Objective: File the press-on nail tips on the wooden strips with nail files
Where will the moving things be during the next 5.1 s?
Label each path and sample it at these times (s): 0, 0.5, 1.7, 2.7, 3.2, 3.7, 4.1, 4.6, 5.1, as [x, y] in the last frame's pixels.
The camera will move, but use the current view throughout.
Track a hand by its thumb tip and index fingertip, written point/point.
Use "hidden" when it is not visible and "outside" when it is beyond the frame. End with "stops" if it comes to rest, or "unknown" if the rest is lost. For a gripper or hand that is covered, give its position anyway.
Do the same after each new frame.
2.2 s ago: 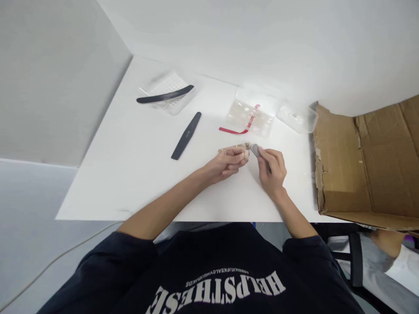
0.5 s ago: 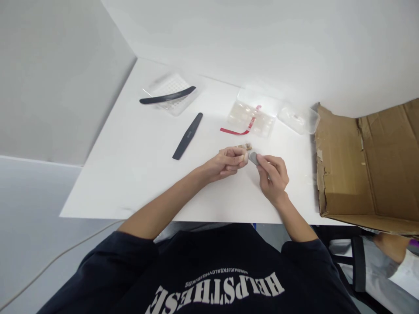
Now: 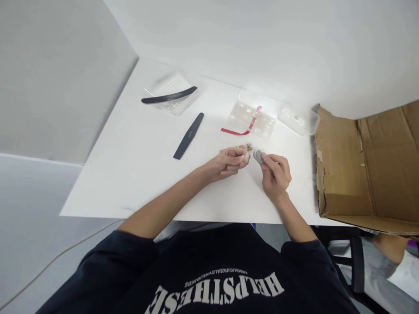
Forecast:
gray nail buffer: [261, 160] [260, 162] [255, 162] [256, 161] [247, 166] [248, 162] [256, 155] stops
left hand: [249, 160]/[241, 164] [249, 160]/[242, 166] [249, 162]/[244, 166] [252, 161]/[245, 165] [249, 155]/[244, 160] [249, 152]/[243, 157] [253, 153]/[247, 157] [251, 151]/[245, 153] [251, 158]/[251, 161]
right hand: [264, 165]/[262, 154] [263, 166]/[263, 157] [260, 165]/[259, 156] [260, 165]/[259, 156] [254, 168]/[249, 161] [255, 166]/[246, 158] [261, 161]/[257, 149] stops

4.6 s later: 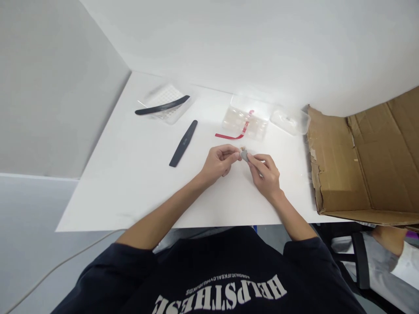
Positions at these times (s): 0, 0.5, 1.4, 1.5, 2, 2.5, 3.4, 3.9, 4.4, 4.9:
gray nail buffer: [247, 158] [247, 158] [248, 157] [248, 158] [249, 157] [252, 156] [264, 171] [264, 169] [268, 165] [268, 166]
small press-on nail tip: [240, 154] [243, 159] [243, 157] [241, 155] [243, 155] [236, 148] [247, 164] [245, 159] hidden hidden
left hand: [244, 154]/[239, 156] [245, 161]/[245, 163] [245, 160]/[243, 162] [244, 155]/[241, 156] [249, 159]/[244, 160] [238, 146]/[234, 152] [249, 168]/[245, 171] [245, 160]/[243, 164] [243, 186]/[238, 179] [244, 183]/[236, 178]
right hand: [252, 163]/[247, 154] [253, 162]/[247, 152] [253, 163]/[248, 151] [252, 163]/[248, 151] [254, 162]/[252, 151] [256, 160]/[251, 151] [247, 162]/[246, 164] [253, 155]/[251, 155] [258, 151]/[255, 151] [258, 151]/[255, 150]

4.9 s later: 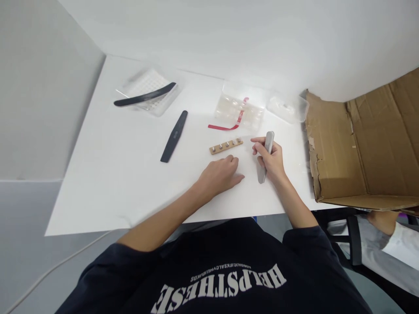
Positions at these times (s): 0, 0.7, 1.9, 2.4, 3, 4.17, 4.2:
gray nail buffer: [265, 157] [265, 157] [256, 168] [256, 162] [246, 152] [242, 151] [242, 151]
small press-on nail tip: hidden hidden [241, 153] [238, 148] [238, 148] [233, 144] [234, 144]
left hand: [241, 175]/[233, 171] [243, 180]/[237, 176] [242, 153]/[241, 155] [240, 146]/[237, 150] [240, 144]/[236, 149] [236, 142]/[233, 146] [236, 142]/[233, 146]
right hand: [254, 141]/[251, 141] [254, 143]/[252, 141] [242, 153]/[245, 158] [256, 146]/[245, 137] [244, 158]/[241, 142] [244, 159]/[238, 139] [244, 159]/[238, 139]

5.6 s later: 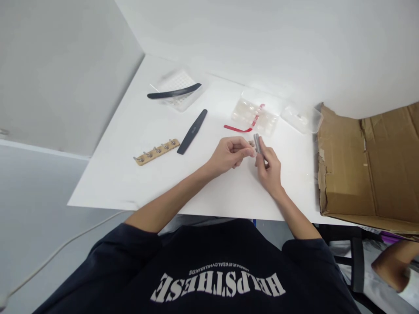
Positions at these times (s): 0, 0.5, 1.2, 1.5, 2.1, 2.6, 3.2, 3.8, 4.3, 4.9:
small press-on nail tip: [255, 154] [248, 145] [248, 146] [248, 147] [250, 151] [250, 147] [252, 151] [250, 151] [249, 149] [254, 153]
left hand: [257, 150]/[249, 153] [252, 143]/[244, 148] [253, 147]/[245, 149] [249, 145]/[245, 149] [253, 149]/[247, 153] [252, 146]/[246, 150] [255, 149]/[248, 153] stops
right hand: [259, 155]/[259, 136] [256, 163]/[255, 145] [256, 162]/[255, 144] [256, 161]/[254, 143] [256, 160]/[253, 142] [262, 160]/[263, 143] [261, 156]/[258, 139] [259, 164]/[258, 148] [257, 163]/[255, 145] [260, 160]/[258, 142]

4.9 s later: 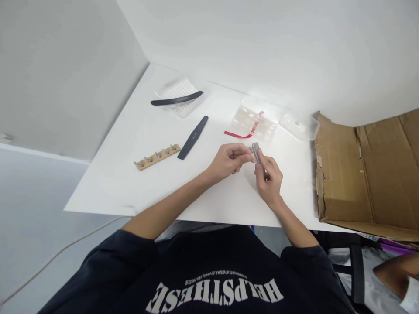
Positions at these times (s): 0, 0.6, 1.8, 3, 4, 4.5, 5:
small press-on nail tip: [253, 159] [250, 157] [241, 143] [245, 148] stops
left hand: [255, 156]/[249, 159] [252, 156]/[249, 160] [245, 141]/[241, 147] [249, 146]/[245, 150] stops

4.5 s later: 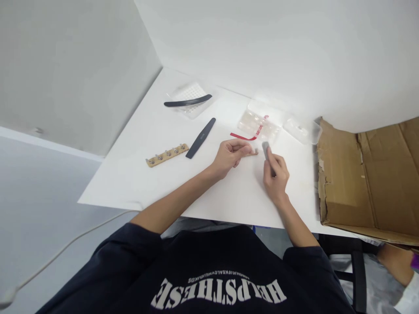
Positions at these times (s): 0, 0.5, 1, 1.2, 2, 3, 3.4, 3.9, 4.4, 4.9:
gray nail buffer: [267, 154] [268, 155] [263, 153] [265, 154] [258, 153] [266, 158] [257, 154] [257, 153] [261, 151] [264, 152]
small press-on nail tip: [253, 150] [252, 151] [257, 157] [255, 157] [253, 156] [257, 157] [252, 154] stops
right hand: [268, 166]/[268, 150] [267, 166]/[268, 150] [266, 165]/[266, 149] [265, 165]/[265, 149] [263, 165]/[261, 148] [267, 167]/[267, 150] [263, 165]/[260, 149] [262, 165]/[260, 148] [264, 164]/[263, 147] [265, 162]/[263, 146]

